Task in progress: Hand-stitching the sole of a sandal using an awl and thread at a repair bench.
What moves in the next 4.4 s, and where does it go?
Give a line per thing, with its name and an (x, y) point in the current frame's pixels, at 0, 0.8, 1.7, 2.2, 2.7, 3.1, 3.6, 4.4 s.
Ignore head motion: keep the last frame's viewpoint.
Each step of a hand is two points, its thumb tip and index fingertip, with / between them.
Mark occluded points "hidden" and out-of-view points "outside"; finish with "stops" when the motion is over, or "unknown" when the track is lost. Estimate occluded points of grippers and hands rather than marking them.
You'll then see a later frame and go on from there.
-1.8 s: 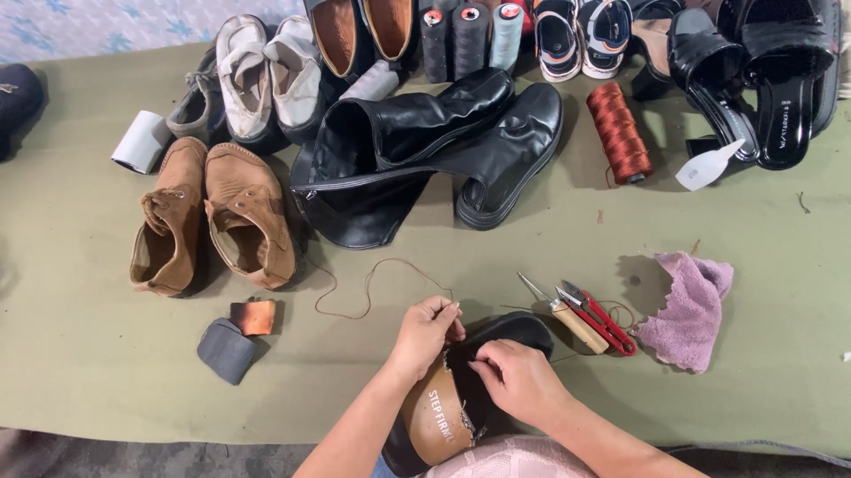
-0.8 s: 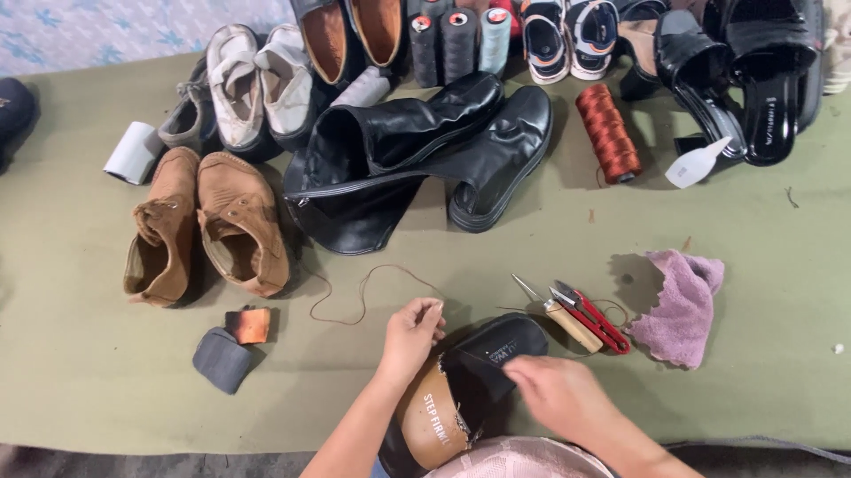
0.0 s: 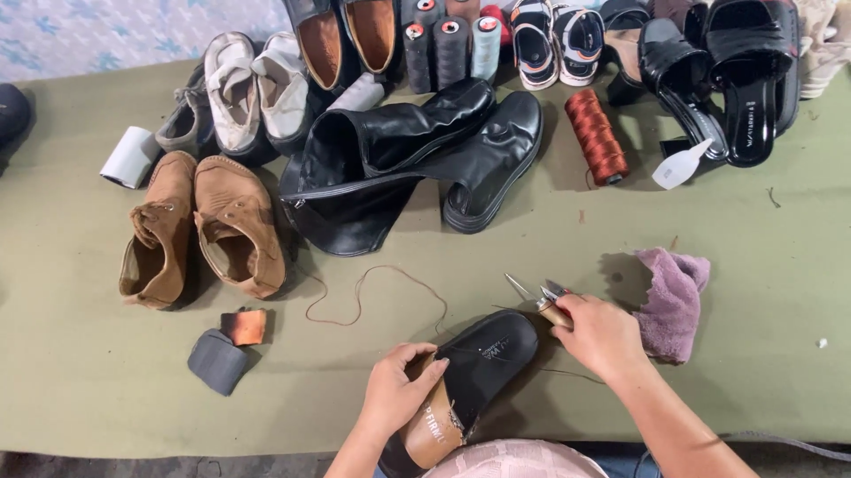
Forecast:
wooden-handled awl: (551, 312) (640, 373) (492, 359) (462, 350) (482, 354) (480, 346) (472, 332) (515, 391)
length of brown thread: (432, 292) (432, 292) (432, 292) (424, 289) (419, 283) (420, 280) (423, 279) (433, 287)
left hand: (443, 363)/(439, 352) (437, 356)/(451, 340) (432, 334)/(426, 355) (449, 330)/(446, 341) (439, 303)/(438, 316) (453, 293)/(455, 304) (453, 296)/(452, 308) (446, 349)/(447, 354)
right hand: (557, 330)/(563, 316) (652, 394)/(640, 357) (490, 368)/(501, 369) (459, 365)/(486, 364) (478, 380)/(489, 385) (467, 366)/(458, 370) (458, 351)/(468, 357) (518, 406)/(517, 380)

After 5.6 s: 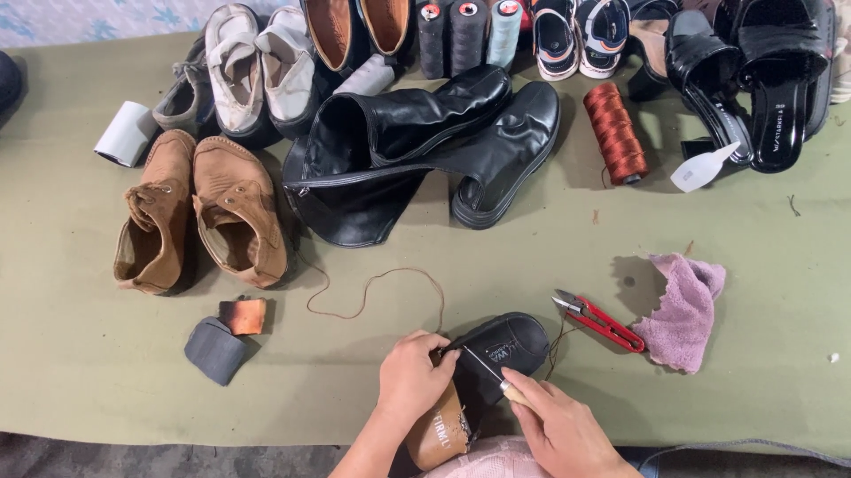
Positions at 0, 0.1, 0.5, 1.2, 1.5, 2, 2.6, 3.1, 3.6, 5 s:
black slide sandal with tan strap: (468, 390) (469, 390) (470, 390) (469, 378) (468, 372) (465, 375) (460, 387) stops
wooden-handled awl: (511, 390) (511, 390) (508, 389) (490, 370) (483, 364) (483, 366) (491, 372) (491, 371) (490, 371) (497, 379)
left hand: (455, 352)/(450, 351) (455, 352)/(450, 351) (455, 352)/(451, 347) (453, 346)/(452, 344) (451, 343)/(450, 342) (448, 344)/(452, 341) (426, 313)/(436, 317) (439, 335)/(431, 362) (448, 316)/(453, 322) (460, 339)/(465, 311)
right hand: (519, 407)/(505, 369) (518, 407)/(505, 369) (518, 406)/(500, 369) (506, 396)/(490, 364) (499, 391)/(484, 361) (494, 385)/(479, 354) (505, 394)/(486, 362) stops

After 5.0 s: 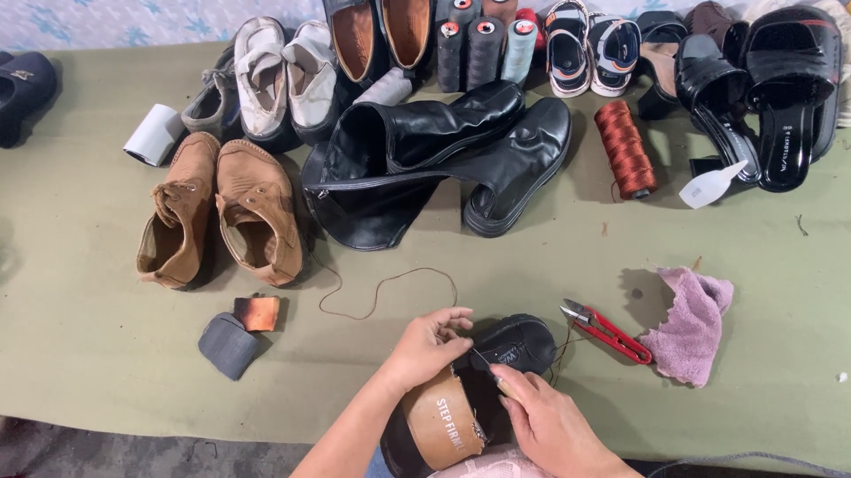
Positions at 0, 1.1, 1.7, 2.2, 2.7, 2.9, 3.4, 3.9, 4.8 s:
wooden-handled awl: (503, 384) (504, 376) (511, 389) (520, 393) (528, 402) (531, 401) (528, 398) (527, 396) (542, 303)
length of brown thread: (451, 281) (432, 287) (432, 288) (403, 313) stops
left hand: (467, 342)/(473, 315) (462, 355)/(463, 347) (463, 360)/(455, 360) (451, 354)/(443, 356) (479, 366)/(472, 351) (471, 353)/(472, 356) (472, 353)/(471, 361) (475, 351)/(468, 359) (464, 349)/(479, 348)
right hand: (511, 401)/(494, 368) (510, 402)/(495, 374) (516, 415)/(503, 386) (533, 428)/(518, 393) (535, 431)/(517, 391) (535, 430)/(519, 390) (533, 427)/(518, 388) (537, 419)/(519, 384) (503, 352)/(518, 339)

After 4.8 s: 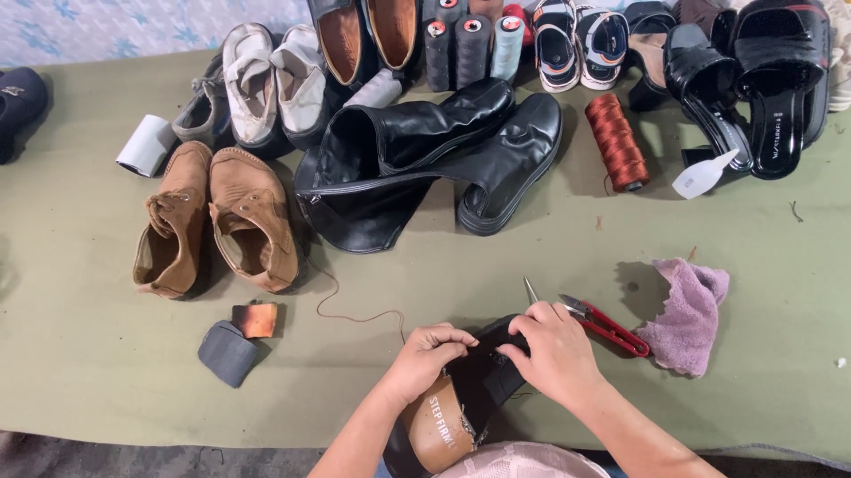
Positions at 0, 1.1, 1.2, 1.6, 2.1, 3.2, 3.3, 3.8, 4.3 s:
wooden-handled awl: (536, 300) (550, 335) stops
length of brown thread: (400, 313) (400, 314) (401, 315) (401, 314) (402, 317) (455, 333) (448, 332) (521, 302) (487, 357)
left hand: (463, 348)/(478, 347) (457, 339)/(472, 337) (459, 339)/(474, 337) (469, 345)/(481, 343) (478, 355)/(486, 346) (449, 313)/(448, 322) (445, 294)/(444, 307) (497, 320)/(510, 302) (457, 335)/(453, 351)
right hand: (503, 350)/(517, 336) (473, 357)/(481, 359) (477, 351)/(486, 359) (494, 326)/(494, 330) (509, 308)/(503, 309) (641, 322)/(639, 310) (655, 311)/(664, 298) (525, 355)/(515, 368) (554, 356)/(559, 341)

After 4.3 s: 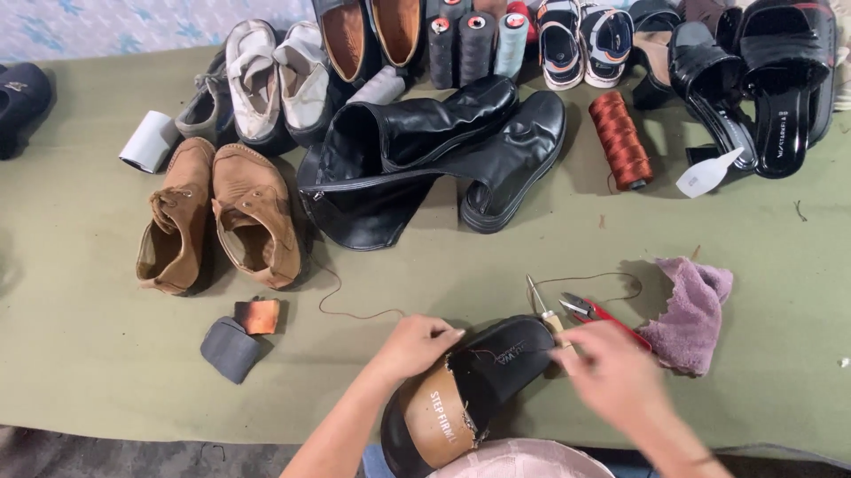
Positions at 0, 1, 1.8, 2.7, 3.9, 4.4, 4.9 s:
wooden-handled awl: (556, 328) (556, 328) (556, 328) (556, 328) (556, 328) (556, 328) (578, 326)
length of brown thread: (489, 353) (437, 317) (454, 330) (460, 296) (479, 354) (445, 312) (434, 299)
left hand: (459, 331)/(455, 347) (417, 281)/(420, 288) (440, 349)/(436, 370) (465, 308)/(462, 321) (432, 299)/(434, 313) (342, 302)/(338, 290) (461, 354)/(456, 342)
right hand: (557, 353)/(561, 338) (485, 370)/(491, 369) (482, 377)/(490, 377) (476, 401)/(479, 406) (593, 395)/(595, 404) (582, 347)/(586, 340) (594, 356)/(579, 316)

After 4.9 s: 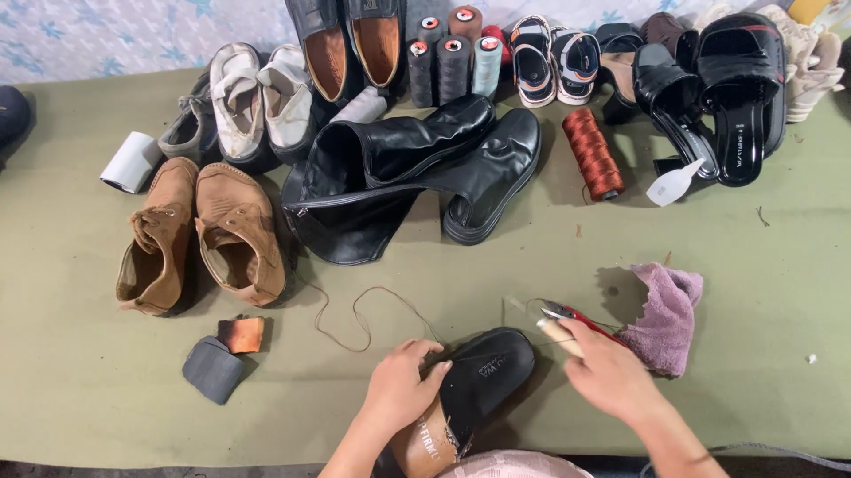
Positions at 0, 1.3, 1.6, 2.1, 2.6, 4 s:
black slide sandal with tan strap: (455, 404) (448, 393) (448, 391) (446, 380) stops
wooden-handled awl: (556, 332) (605, 367) (574, 374) (539, 372) (615, 311) (494, 387)
left hand: (446, 365)/(441, 353) (426, 360)/(428, 364) (446, 345)/(421, 367) (539, 403)/(526, 356) (582, 464)/(553, 460) (431, 356)/(433, 348)
right hand: (575, 362)/(559, 323) (604, 382)/(598, 341) (582, 399)/(561, 360) (542, 385)/(526, 375) (602, 326)/(619, 297) (501, 397)/(487, 367)

